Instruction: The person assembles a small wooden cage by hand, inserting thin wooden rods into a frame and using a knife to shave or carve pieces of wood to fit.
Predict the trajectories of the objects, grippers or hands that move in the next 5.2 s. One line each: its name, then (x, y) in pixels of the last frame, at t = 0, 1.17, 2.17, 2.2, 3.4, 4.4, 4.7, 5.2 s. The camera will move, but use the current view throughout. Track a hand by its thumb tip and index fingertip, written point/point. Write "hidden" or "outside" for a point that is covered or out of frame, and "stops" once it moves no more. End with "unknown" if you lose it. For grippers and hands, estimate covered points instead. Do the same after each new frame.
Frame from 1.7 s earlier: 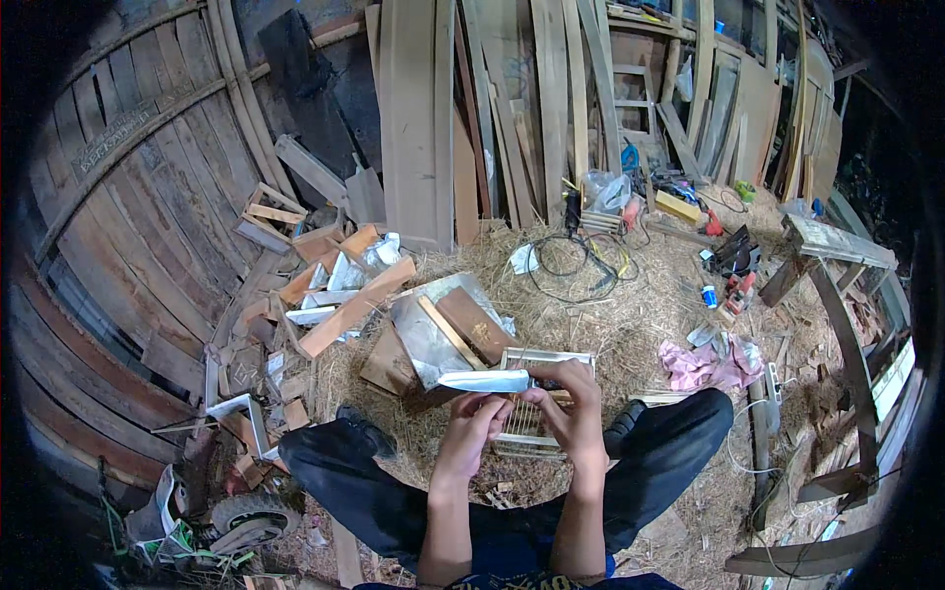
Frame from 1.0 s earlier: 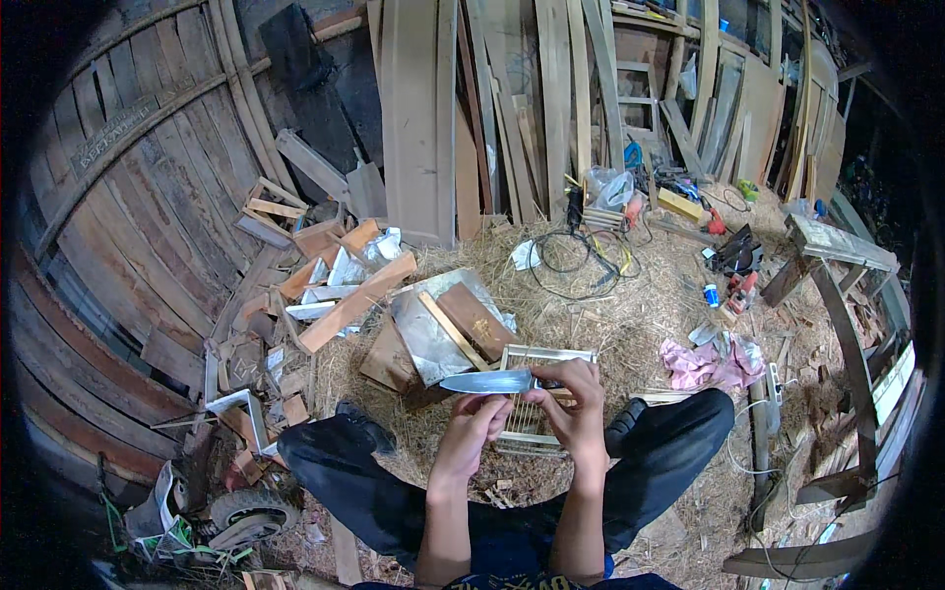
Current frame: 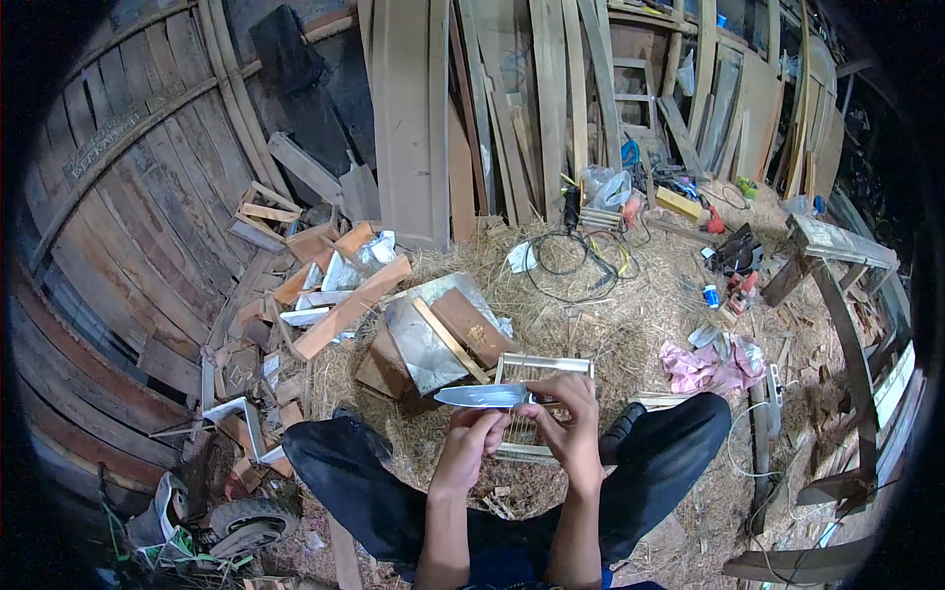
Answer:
knife with steel blade and dark handle: (501, 397) (522, 395) (541, 383) (557, 378) (546, 384) (499, 414) stops
left hand: (499, 407)/(506, 414) (488, 406)/(492, 380) (490, 415)/(502, 392) (485, 414)/(496, 391) (496, 410)/(502, 389) (496, 423)/(500, 393) stops
right hand: (520, 410)/(532, 392) (533, 408)/(551, 391) (545, 403)/(563, 390) (560, 397)/(578, 387) (553, 402)/(575, 391) (507, 430)/(531, 410) stops

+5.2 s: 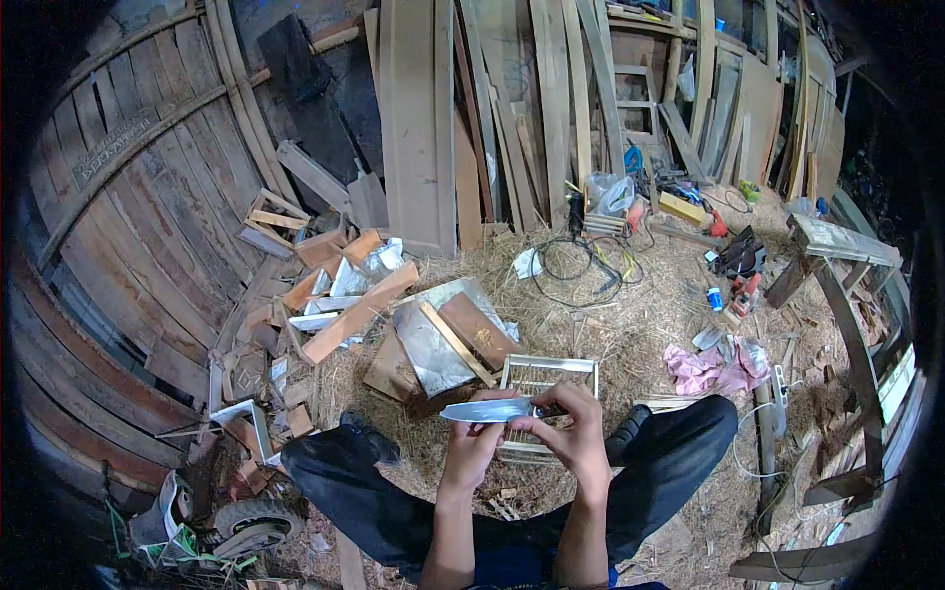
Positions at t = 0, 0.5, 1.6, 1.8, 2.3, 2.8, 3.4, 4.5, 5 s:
knife with steel blade and dark handle: (508, 410) (510, 410) (582, 371) (575, 379) (510, 411) (509, 415) (523, 404) (509, 411) (512, 416)
right hand: (515, 426)/(538, 404) (519, 425)/(541, 406) (586, 390)/(603, 385) (579, 396)/(598, 390) (519, 425)/(541, 406) (520, 429)/(542, 407) (539, 413)/(561, 399) (515, 426)/(541, 407) (521, 430)/(546, 410)

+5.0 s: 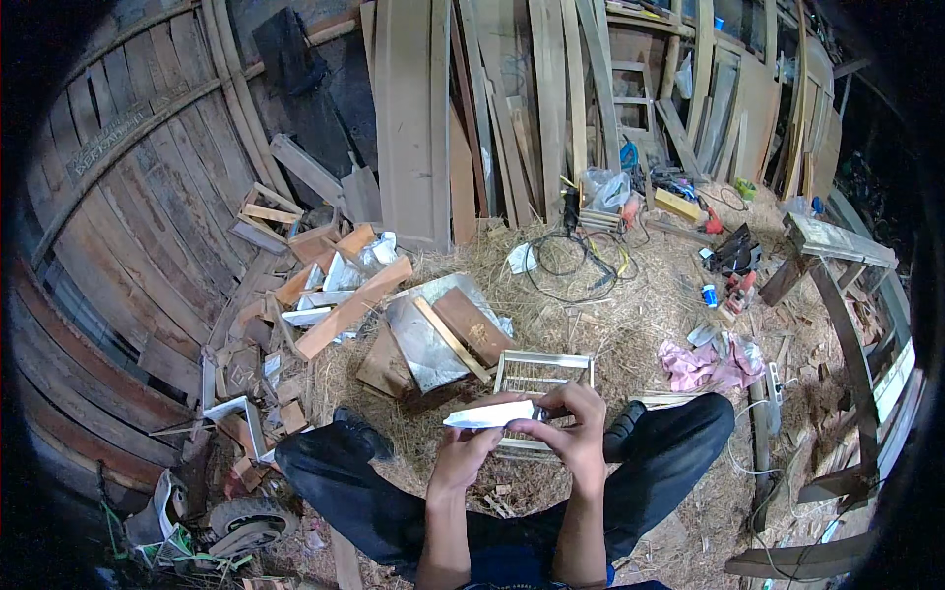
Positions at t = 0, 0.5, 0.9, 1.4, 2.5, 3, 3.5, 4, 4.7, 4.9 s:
knife with steel blade and dark handle: (509, 413) (525, 408) (634, 370) (505, 406) (593, 376) (498, 413) (512, 412) (562, 381) (511, 412) (525, 397)
thin wooden rod: (481, 435) (486, 428) (458, 431) (478, 428) (467, 420) (470, 434) (474, 433) (481, 420) (477, 433) (482, 422)
left hand: (502, 421)/(511, 396) (513, 421)/(520, 398) (469, 407)/(476, 392) (494, 411)/(497, 389) (472, 402)/(480, 387) (493, 421)/(497, 396) (496, 421)/(504, 406) (496, 407)/(505, 390) (502, 420)/(508, 401) (503, 416)/(512, 402)
right hand: (518, 427)/(544, 408) (531, 420)/(559, 407) (629, 384)/(643, 392) (513, 419)/(541, 404) (592, 389)/(613, 394) (502, 426)/(534, 409) (521, 422)/(550, 410) (563, 396)/(586, 394) (514, 426)/(543, 411) (536, 408)/(561, 401)

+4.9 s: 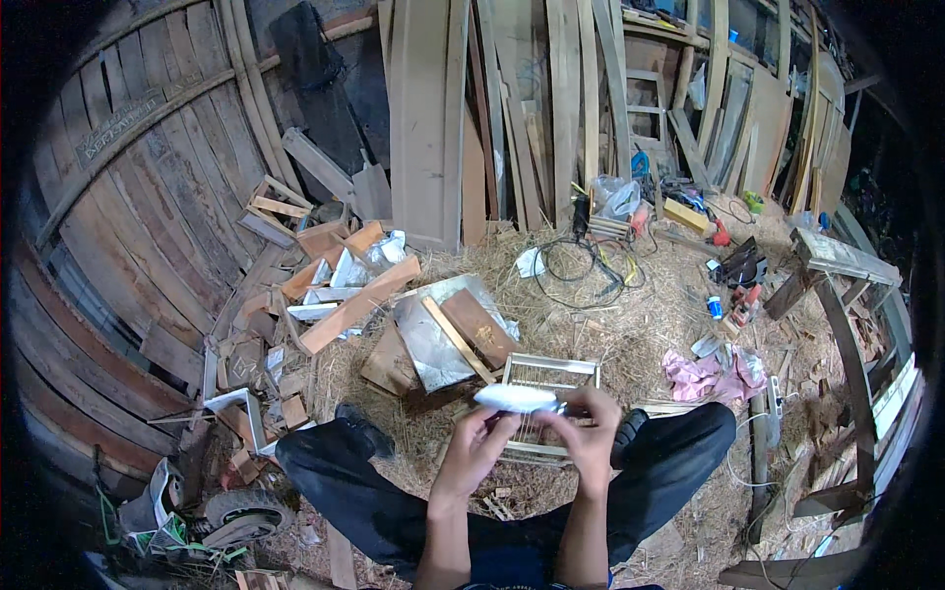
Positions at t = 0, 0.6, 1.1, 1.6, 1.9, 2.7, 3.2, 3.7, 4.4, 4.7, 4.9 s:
knife with steel blade and dark handle: (533, 400) (523, 404) (514, 413) (521, 412) (522, 411) (520, 400) (508, 412) (520, 408) (609, 377) (540, 395) (514, 408)
left hand: (511, 418)/(520, 404) (505, 413)/(508, 402) (509, 426)/(514, 408) (516, 421)/(520, 408) (518, 417)/(517, 411) (496, 416)/(499, 403) (502, 422)/(503, 408) (508, 418)/(511, 411) (487, 407)/(494, 390) (499, 409)/(505, 399) (501, 416)/(508, 414)
right hand: (543, 411)/(568, 405) (526, 417)/(553, 408) (516, 426)/(546, 412) (526, 424)/(551, 409) (529, 418)/(558, 410) (522, 412)/(552, 408) (510, 423)/(537, 406) (524, 420)/(554, 409) (610, 387)/(622, 398) (543, 406)/(566, 404) (519, 420)/(543, 408)

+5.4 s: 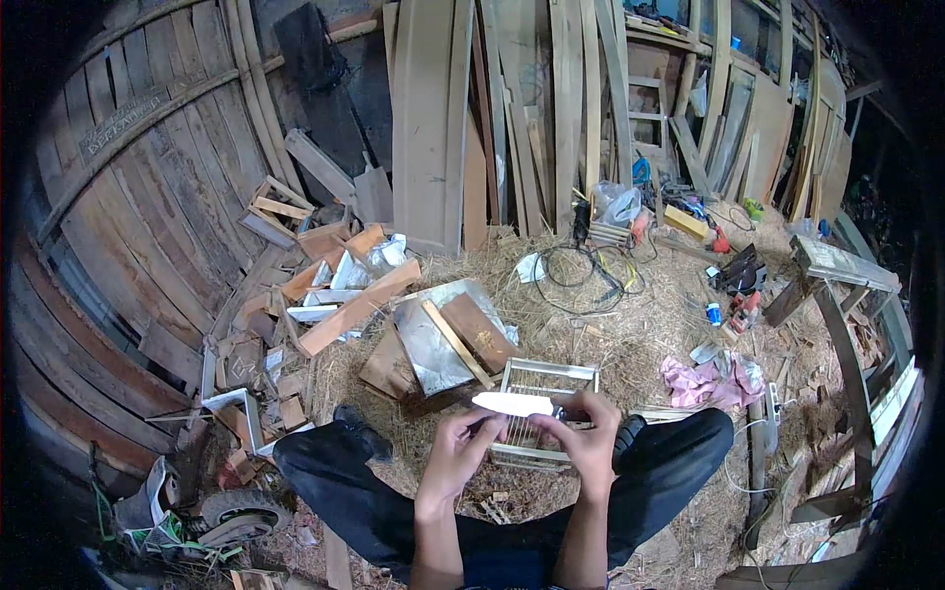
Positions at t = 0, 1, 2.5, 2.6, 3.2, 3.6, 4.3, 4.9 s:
knife with steel blade and dark handle: (532, 406) (513, 415) (558, 371) (546, 375) (538, 391) (547, 385) (556, 374) (533, 395)
thin wooden rod: (480, 425) (476, 432) (515, 428) (518, 428) (522, 419) (527, 420) (521, 421) (517, 415)
left hand: (502, 421)/(510, 415) (501, 420)/(506, 405) (508, 418)/(516, 409) (517, 422)/(526, 416) (519, 423)/(528, 415) (518, 423)/(529, 419) (516, 418)/(526, 421) (511, 414)/(521, 418)
right hand: (535, 419)/(563, 412) (519, 426)/(546, 415) (560, 385)/(560, 394) (568, 380)/(570, 387) (561, 393)/(563, 395) stops

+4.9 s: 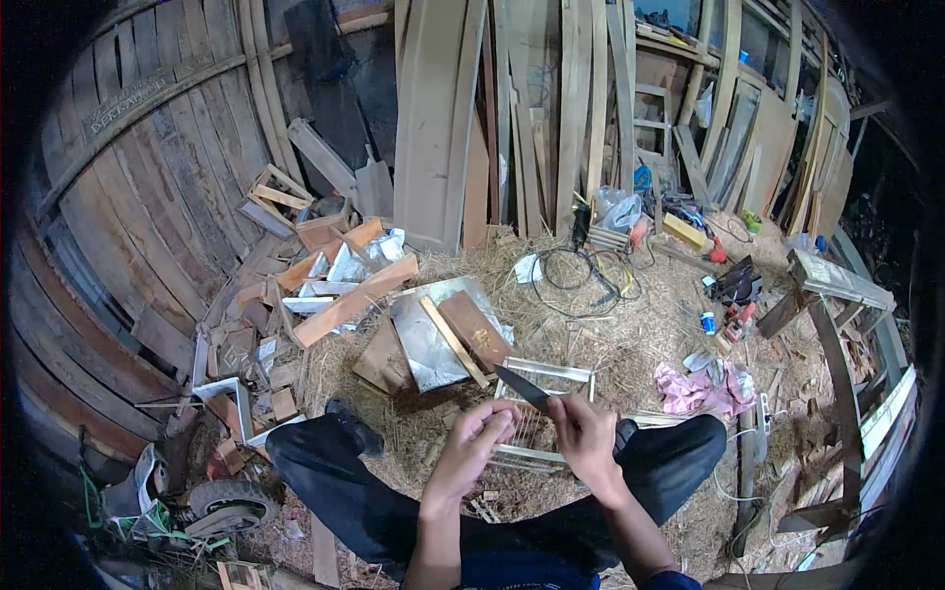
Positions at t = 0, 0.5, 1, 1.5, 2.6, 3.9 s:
knife with steel blade and dark handle: (533, 394) (533, 392) (527, 394) (524, 392) (546, 374) (561, 367)

